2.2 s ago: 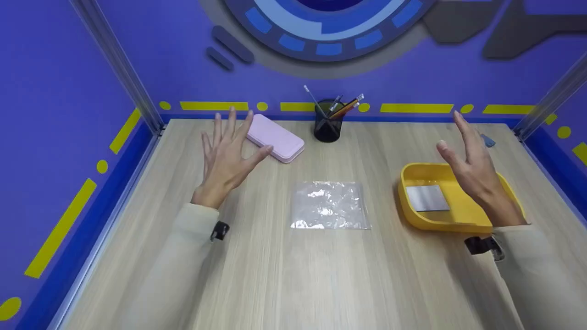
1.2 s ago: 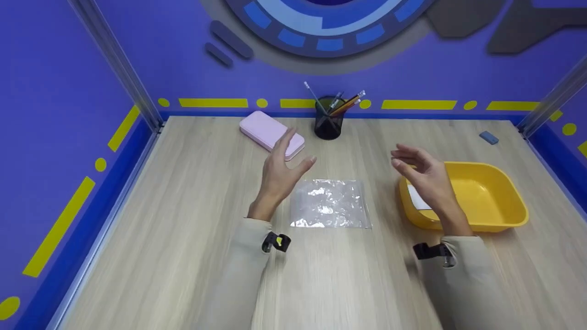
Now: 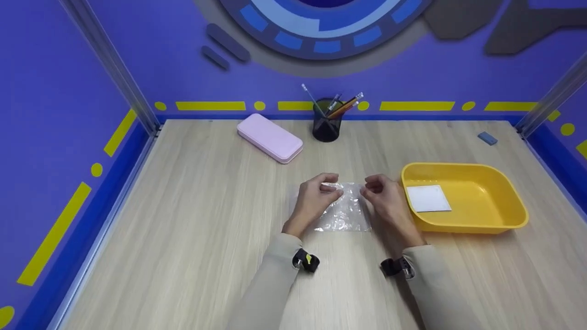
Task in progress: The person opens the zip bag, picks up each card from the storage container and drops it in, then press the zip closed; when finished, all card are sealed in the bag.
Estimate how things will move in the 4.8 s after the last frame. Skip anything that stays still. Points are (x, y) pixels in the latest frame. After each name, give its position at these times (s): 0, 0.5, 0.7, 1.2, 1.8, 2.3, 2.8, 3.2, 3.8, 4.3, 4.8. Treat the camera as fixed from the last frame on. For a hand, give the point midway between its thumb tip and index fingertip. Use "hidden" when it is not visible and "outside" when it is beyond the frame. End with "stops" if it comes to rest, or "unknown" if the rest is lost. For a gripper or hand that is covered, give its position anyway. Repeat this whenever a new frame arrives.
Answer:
clear plastic zip bag: (337, 209) (337, 210) (337, 211) (330, 201) (315, 182) (315, 178) (321, 165) (331, 156) (342, 157) (333, 159) (334, 158)
left hand: (343, 188) (348, 198) (350, 199) (352, 184) (348, 179) stops
right hand: (367, 189) (369, 202) (367, 201) (359, 185) (351, 184) (354, 182) stops

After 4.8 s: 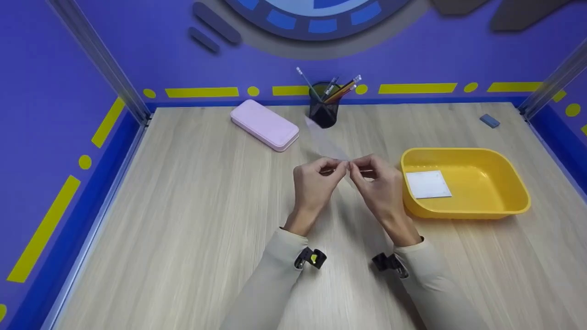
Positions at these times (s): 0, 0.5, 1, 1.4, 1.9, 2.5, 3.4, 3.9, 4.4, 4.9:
clear plastic zip bag: (330, 146) (338, 146) (339, 144) (341, 146) (345, 152) (337, 144) (344, 154) stops
left hand: (347, 167) (341, 171) (347, 167) (343, 171) (331, 170) (344, 166) (331, 170) (333, 163) (336, 169) (327, 158)
right hand: (355, 169) (374, 169) (363, 167) (369, 170) (377, 170) (363, 168) (373, 170) (369, 167) (366, 168) (371, 169)

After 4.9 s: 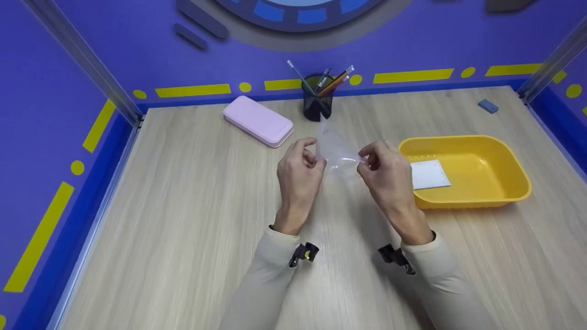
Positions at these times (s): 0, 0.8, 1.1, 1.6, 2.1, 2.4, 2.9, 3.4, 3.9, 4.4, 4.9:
clear plastic zip bag: (337, 149) (342, 144) (346, 157) (348, 163) (352, 162) (354, 158) (347, 154) (341, 149) stops
white square card: (428, 174) (428, 174) (428, 174) (428, 174) (428, 174) (428, 174) (428, 174) (428, 174) (428, 174) (428, 174) (414, 174)
left hand: (321, 153) (330, 151) (337, 149) (329, 149) (329, 151) (332, 152) (325, 146) (319, 140) (318, 137) stops
right hand: (366, 162) (365, 163) (364, 161) (372, 154) (371, 152) (372, 149) (395, 134) (432, 141) (437, 160) (433, 170) (421, 171)

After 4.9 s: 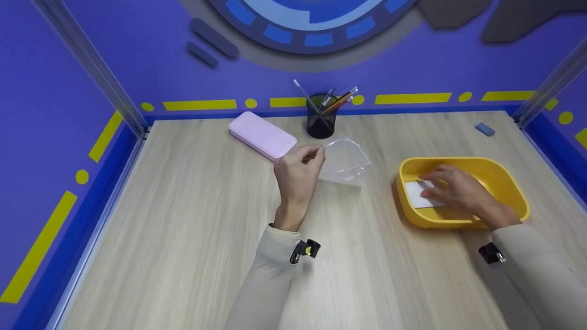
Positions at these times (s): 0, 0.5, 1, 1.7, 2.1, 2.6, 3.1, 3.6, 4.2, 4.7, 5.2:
white square card: (423, 194) (421, 194) (429, 196) (434, 176) (421, 153) (397, 140) (375, 133) (347, 146) (341, 157) (337, 162) (335, 169)
right hand: (422, 190) (417, 192) (426, 187) (445, 157) (451, 142) (436, 132) (417, 127) (390, 138) (374, 150) (368, 158) (367, 162)

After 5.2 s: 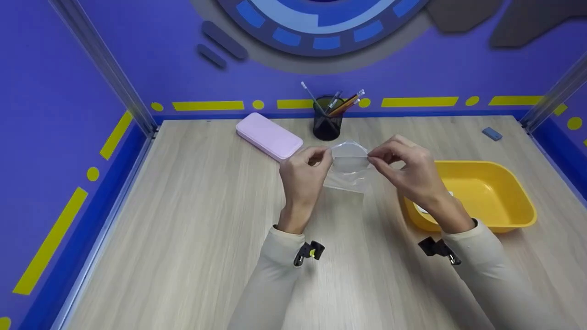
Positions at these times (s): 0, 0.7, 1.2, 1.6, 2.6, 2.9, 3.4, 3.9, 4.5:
white square card: (349, 164) (345, 179) stops
white square card: (422, 209) (422, 209) (422, 209) (422, 209) (432, 204) (431, 203) (437, 204) (439, 199) (435, 163)
right hand: (373, 164) (389, 159) (414, 167) (429, 176) (417, 192) (417, 195) (423, 190) (430, 179) (451, 150)

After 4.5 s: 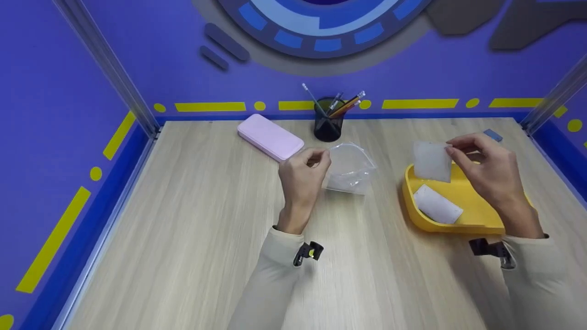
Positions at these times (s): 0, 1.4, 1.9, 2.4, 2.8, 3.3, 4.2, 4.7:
white square card: (432, 161) (375, 144) (366, 148) (357, 158) (353, 166) (349, 183) stops
right hand: (451, 151) (412, 150) (399, 157) (386, 162) (377, 167) (378, 167) (420, 169) (430, 181)

